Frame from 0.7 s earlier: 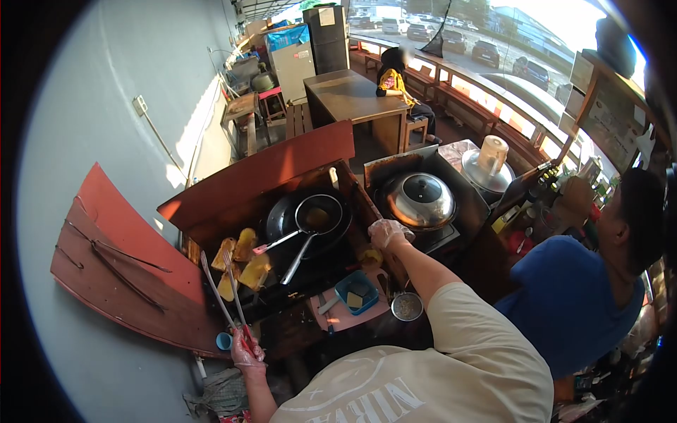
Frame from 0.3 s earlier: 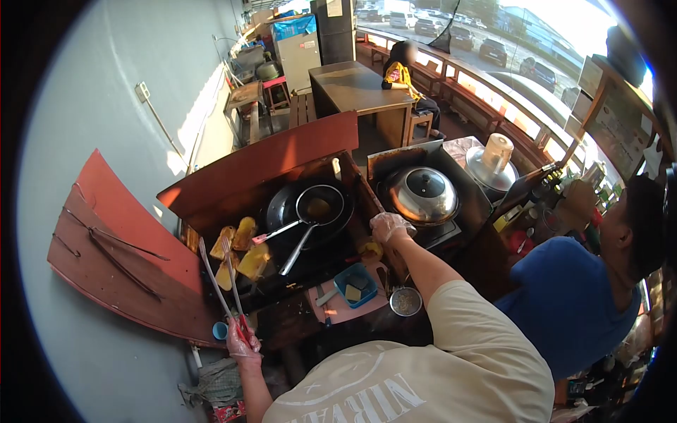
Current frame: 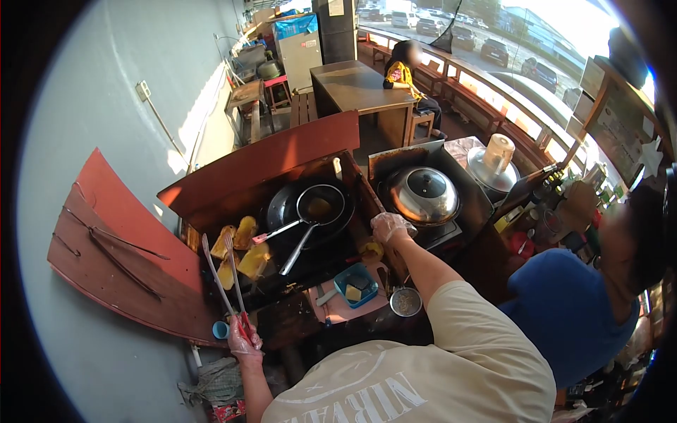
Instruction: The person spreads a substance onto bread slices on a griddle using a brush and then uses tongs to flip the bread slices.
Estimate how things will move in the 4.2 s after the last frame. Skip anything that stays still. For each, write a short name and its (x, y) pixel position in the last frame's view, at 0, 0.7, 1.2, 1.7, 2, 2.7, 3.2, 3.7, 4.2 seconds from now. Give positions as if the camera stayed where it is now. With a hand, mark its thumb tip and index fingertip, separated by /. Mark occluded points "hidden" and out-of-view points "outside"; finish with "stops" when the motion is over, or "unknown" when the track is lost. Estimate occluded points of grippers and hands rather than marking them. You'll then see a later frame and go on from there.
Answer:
metal tongs with red handles: (228, 288) (235, 283) (242, 284) (263, 282) (258, 281) (214, 271) (229, 273) (224, 276) (214, 274)
left hand: (230, 317)/(243, 317) (236, 317)/(248, 314) (247, 318)/(257, 310) (265, 315)/(278, 311) (260, 315)/(273, 310) (241, 302)/(244, 293) (248, 306)/(251, 299) (243, 310)/(245, 304) (223, 308)/(220, 300)

